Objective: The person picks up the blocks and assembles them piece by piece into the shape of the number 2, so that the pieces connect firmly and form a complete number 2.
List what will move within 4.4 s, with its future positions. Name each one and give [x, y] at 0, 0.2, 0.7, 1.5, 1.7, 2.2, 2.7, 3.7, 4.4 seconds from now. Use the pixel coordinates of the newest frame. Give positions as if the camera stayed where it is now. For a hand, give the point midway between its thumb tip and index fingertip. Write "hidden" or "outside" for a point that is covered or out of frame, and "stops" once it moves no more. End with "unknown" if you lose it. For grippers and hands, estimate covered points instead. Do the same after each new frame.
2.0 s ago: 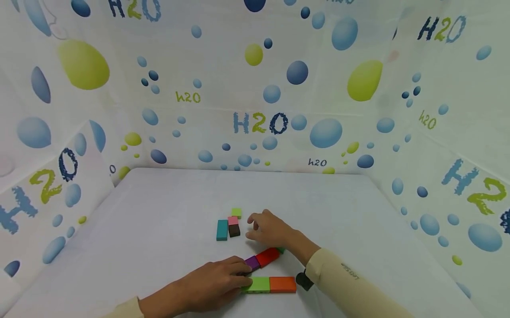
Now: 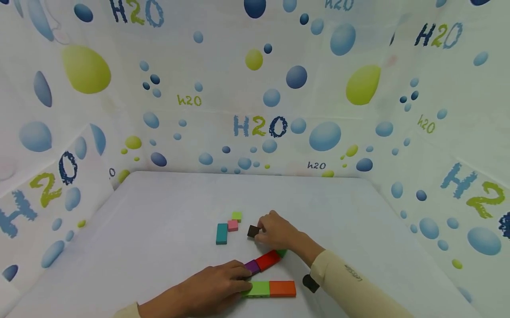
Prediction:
small dark brown block: [253, 231] [258, 230] [277, 232] [280, 235] [280, 235] [281, 235] [281, 236] hidden hidden
right hand: [252, 234] [257, 233] [275, 234] [278, 236] [278, 236] [279, 236] [278, 236] [269, 228] [246, 221]

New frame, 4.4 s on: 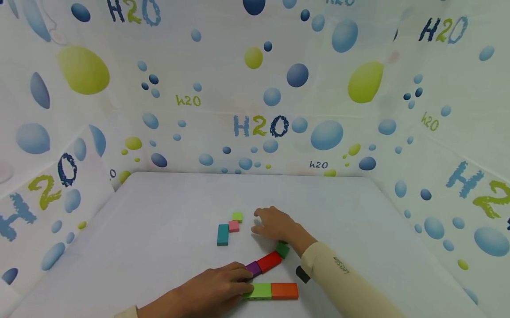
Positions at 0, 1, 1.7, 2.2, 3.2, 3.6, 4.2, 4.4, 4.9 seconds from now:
small pink block: [233, 226] [236, 230] [242, 233] [246, 231] [263, 225] [269, 225] [274, 225] stops
right hand: [248, 222] [229, 231] [237, 233] [242, 231] [257, 227] [263, 227] [268, 228] stops

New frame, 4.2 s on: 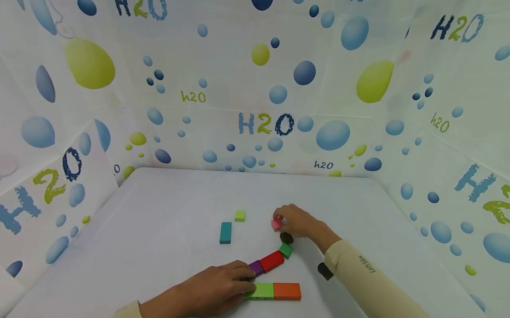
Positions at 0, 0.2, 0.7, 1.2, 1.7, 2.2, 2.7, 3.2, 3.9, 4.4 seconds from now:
left hand: [245, 296] [245, 295] [245, 295] [245, 295] [246, 295] [246, 296] [252, 287] [249, 255] [232, 227] [222, 229]
right hand: [270, 227] [270, 226] [271, 227] [272, 226] [273, 227] [276, 223] [270, 234] [269, 263] [269, 273] [269, 273]

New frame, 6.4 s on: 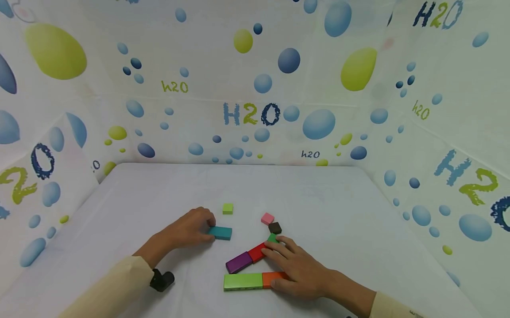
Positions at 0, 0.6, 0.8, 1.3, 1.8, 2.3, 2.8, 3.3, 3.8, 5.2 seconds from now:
long teal block: [220, 232] [231, 230] [234, 229] [239, 227] [243, 221] [247, 217] [250, 216] stops
left hand: [208, 233] [219, 230] [222, 230] [228, 227] [232, 222] [236, 218] [239, 218] [241, 216] [234, 208] [224, 210]

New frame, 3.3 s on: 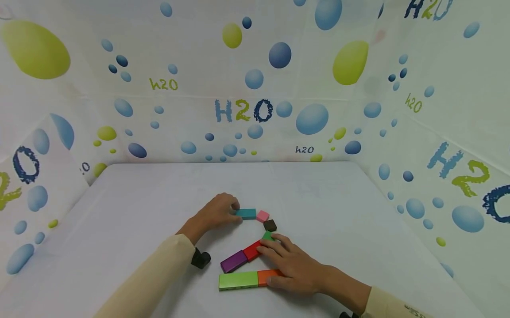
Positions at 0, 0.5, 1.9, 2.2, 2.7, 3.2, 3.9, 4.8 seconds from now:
small lime green block: [222, 207] [222, 207] [224, 208] [227, 210] [229, 213] stops
left hand: [235, 215] [227, 207] [218, 209] [220, 211] [221, 214] [222, 217] stops

